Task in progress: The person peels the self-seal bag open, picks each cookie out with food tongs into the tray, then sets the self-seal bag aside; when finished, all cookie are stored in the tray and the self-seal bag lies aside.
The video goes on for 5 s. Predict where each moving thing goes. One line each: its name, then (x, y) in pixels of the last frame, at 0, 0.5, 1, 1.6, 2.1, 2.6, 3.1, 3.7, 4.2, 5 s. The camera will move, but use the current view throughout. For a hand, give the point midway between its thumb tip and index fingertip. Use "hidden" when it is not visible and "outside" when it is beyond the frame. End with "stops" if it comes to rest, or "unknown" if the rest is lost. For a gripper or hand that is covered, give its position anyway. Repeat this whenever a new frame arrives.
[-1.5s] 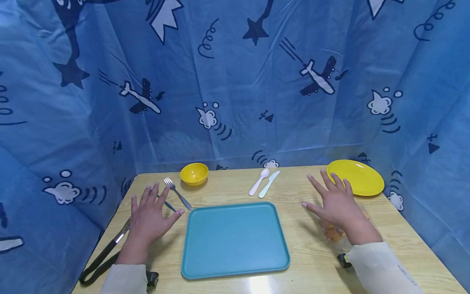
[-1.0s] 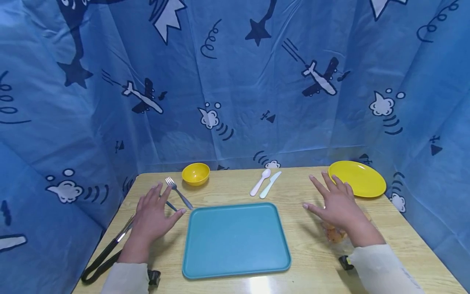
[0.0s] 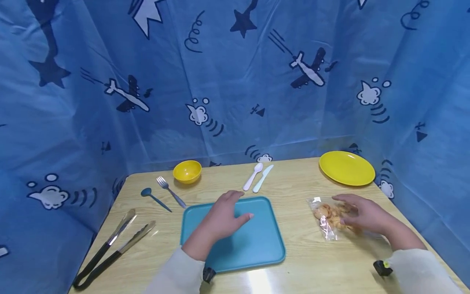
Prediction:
clear self-seal cookie bag: (339, 219) (338, 218) (333, 217) (328, 216) stops
left hand: (247, 199) (282, 211) (311, 228) (312, 230) (307, 231) (300, 227) (297, 228) (306, 220) (298, 218) (299, 212)
right hand: (330, 205) (330, 210) (322, 212) (318, 214) (316, 214) (317, 214) stops

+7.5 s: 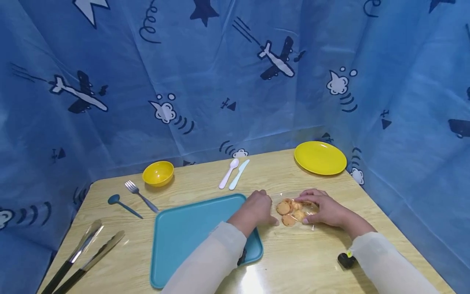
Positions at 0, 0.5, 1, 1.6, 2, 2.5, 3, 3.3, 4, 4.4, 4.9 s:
left hand: (271, 216) (268, 217) (267, 218) (267, 218) (267, 218) (268, 217) (270, 213) (271, 208) (201, 208) (135, 229) (88, 248)
right hand: (295, 207) (294, 207) (301, 203) (302, 204) (304, 204) (305, 201) stops

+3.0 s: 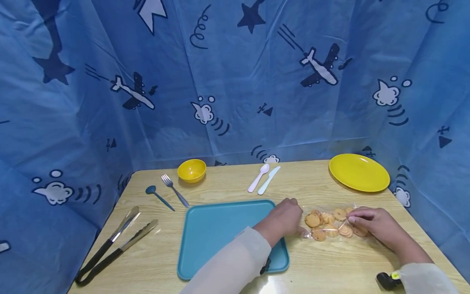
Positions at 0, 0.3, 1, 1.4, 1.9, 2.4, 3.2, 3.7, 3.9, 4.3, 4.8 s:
metal tongs with black handles: (116, 244) (116, 244) (116, 244) (116, 244) (116, 245) (118, 243) (147, 224) (200, 223) (221, 227) (251, 227) (273, 224)
left hand: (300, 223) (301, 218) (231, 209) (170, 221) (128, 232) (125, 240) (159, 217) (207, 217) (226, 220) (259, 222) (277, 220)

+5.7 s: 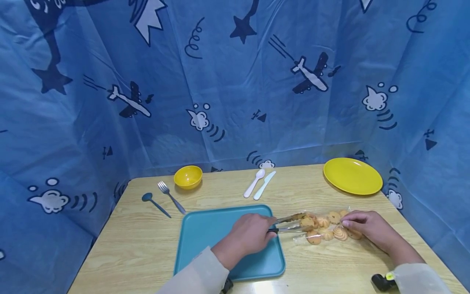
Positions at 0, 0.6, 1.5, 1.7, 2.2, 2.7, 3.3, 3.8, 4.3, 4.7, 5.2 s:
metal tongs with black handles: (272, 226) (266, 227) (226, 224) (227, 224) (239, 224) (272, 225) (280, 224) (281, 225) (281, 223) (280, 224) (275, 223)
round golden cookie: (307, 223) (302, 222) (258, 215) (260, 216) stops
left hand: (276, 223) (270, 223) (230, 220) (231, 219) (243, 221) (275, 223) (281, 221) (282, 221) (281, 221) stops

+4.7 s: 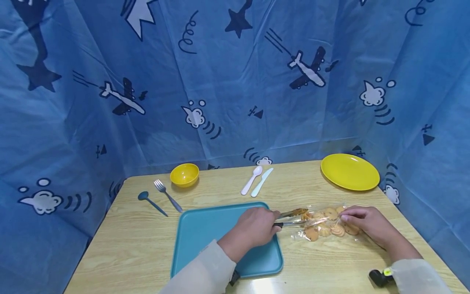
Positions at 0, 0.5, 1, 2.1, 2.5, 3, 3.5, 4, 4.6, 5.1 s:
metal tongs with black handles: (278, 221) (273, 221) (273, 222) (207, 226) (208, 226) (220, 225) (262, 225) (270, 227) stops
browned swirl cookie: (305, 216) (303, 217) (302, 217) (239, 215) stops
left hand: (279, 218) (275, 218) (275, 218) (213, 222) (213, 222) (226, 221) (265, 222) (273, 224) stops

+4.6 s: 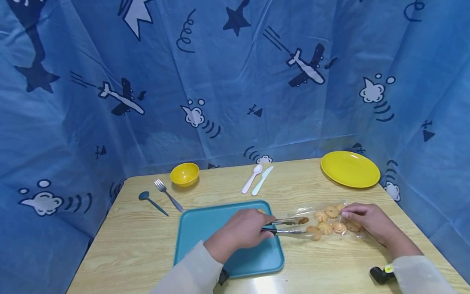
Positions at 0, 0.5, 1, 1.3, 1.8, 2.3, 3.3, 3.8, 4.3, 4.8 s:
metal tongs with black handles: (272, 227) (273, 227) (275, 228) (274, 225) (273, 222) (274, 223) (249, 222) (199, 227) (189, 231) (204, 224)
round golden cookie: (314, 233) (313, 229) (314, 230) (312, 227) (306, 221) (307, 221) (287, 216) (236, 214) (223, 219) (224, 222)
left hand: (275, 224) (275, 224) (278, 225) (277, 222) (275, 218) (277, 219) (254, 217) (206, 223) (195, 226) (210, 219)

